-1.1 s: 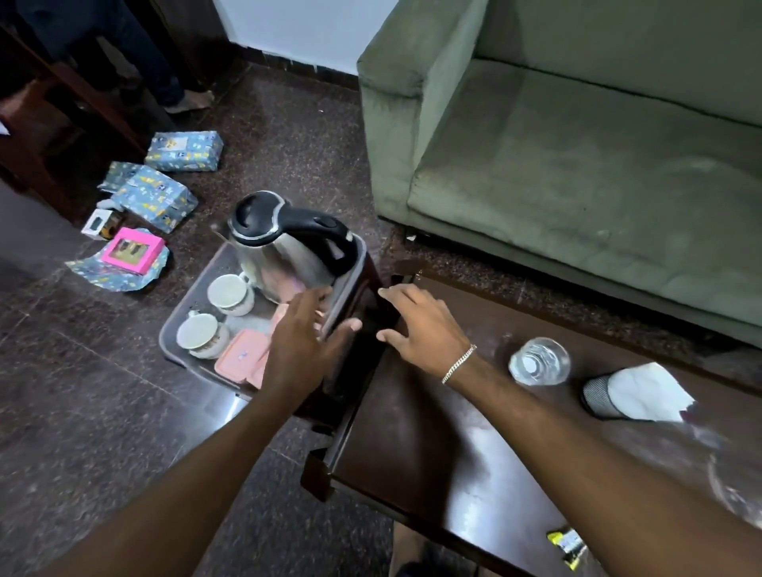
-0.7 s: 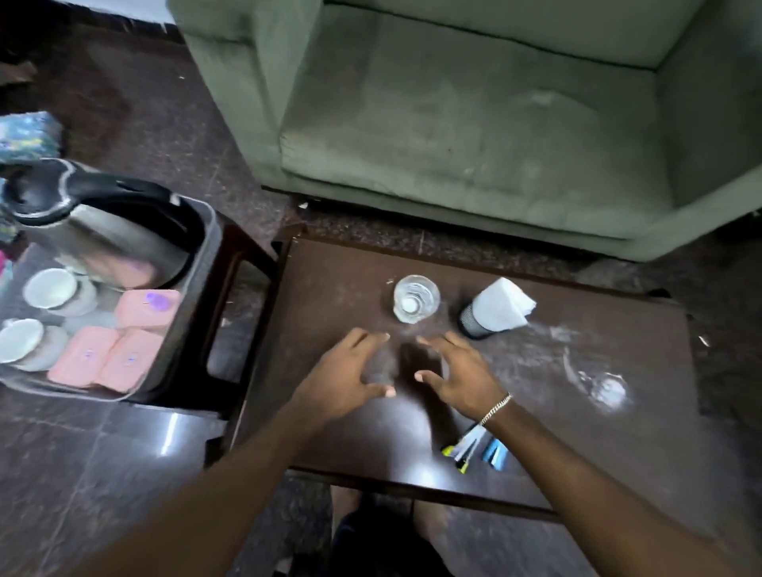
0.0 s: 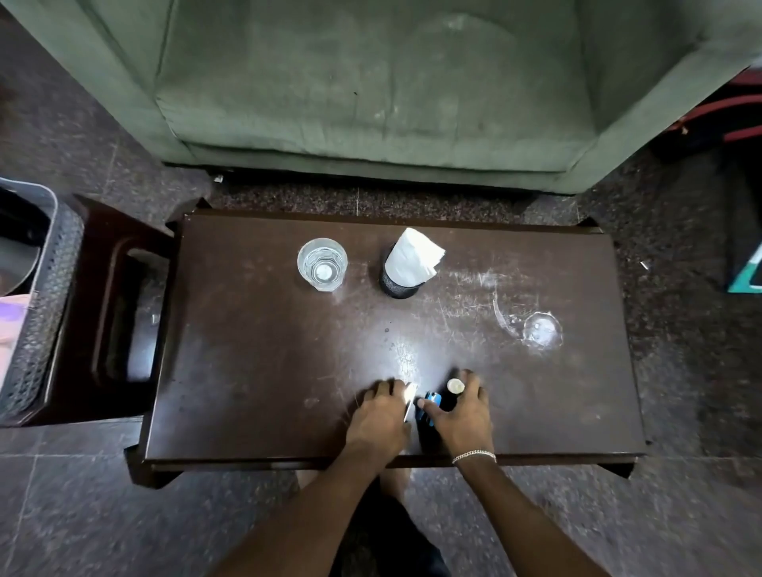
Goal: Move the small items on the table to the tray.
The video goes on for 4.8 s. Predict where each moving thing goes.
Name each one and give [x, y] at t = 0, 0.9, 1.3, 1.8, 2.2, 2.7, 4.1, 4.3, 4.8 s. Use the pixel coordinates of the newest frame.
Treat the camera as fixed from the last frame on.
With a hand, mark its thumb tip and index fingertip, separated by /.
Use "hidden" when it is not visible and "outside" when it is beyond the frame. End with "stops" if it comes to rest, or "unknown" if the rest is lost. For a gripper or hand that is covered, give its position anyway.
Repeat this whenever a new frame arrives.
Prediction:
bunch of grey and yellow cutters: [408, 400] [294, 347] [52, 312] outside outside hidden hidden hidden outside
small blue stapler: [431, 401] [364, 361] [124, 298] outside outside outside stops
small white tape roll: [455, 385] [455, 385] hidden hidden hidden hidden [432, 377] [392, 359] [205, 296]
left hand: [407, 424]/[400, 386] [293, 370]/[284, 342] [56, 343]/[36, 316] outside outside outside [367, 359]/[366, 334] [349, 355]/[348, 327] [173, 335]/[167, 304]
right hand: [417, 404]/[454, 381] [355, 369]/[376, 330] [126, 311]/[132, 284] outside outside [48, 317]/[46, 316] [438, 387]/[428, 371] [390, 372]/[385, 355] [211, 305]/[200, 292]

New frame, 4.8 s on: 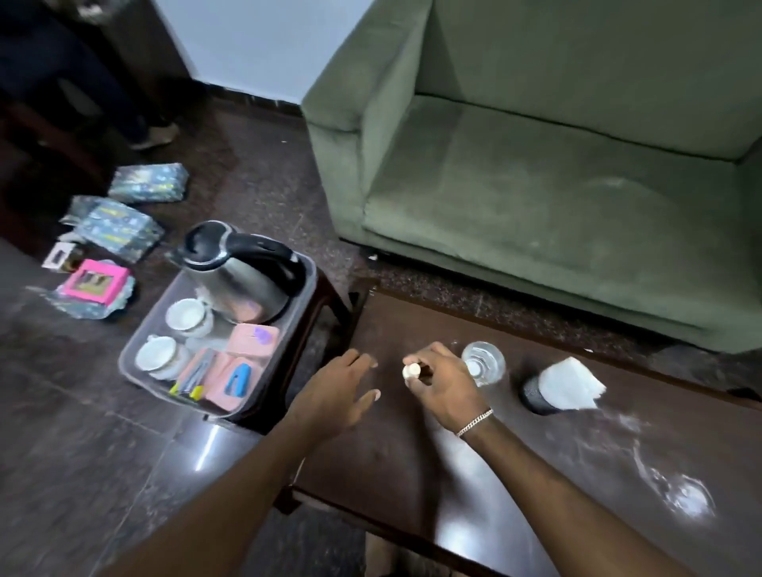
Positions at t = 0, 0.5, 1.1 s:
small white tape roll: [411, 371] [233, 330] hidden
left hand: [379, 394]/[376, 367] [210, 382]/[202, 359] [197, 377]/[187, 358]
right hand: [411, 379]/[405, 366] [256, 341]/[246, 327] [235, 331]/[224, 323]

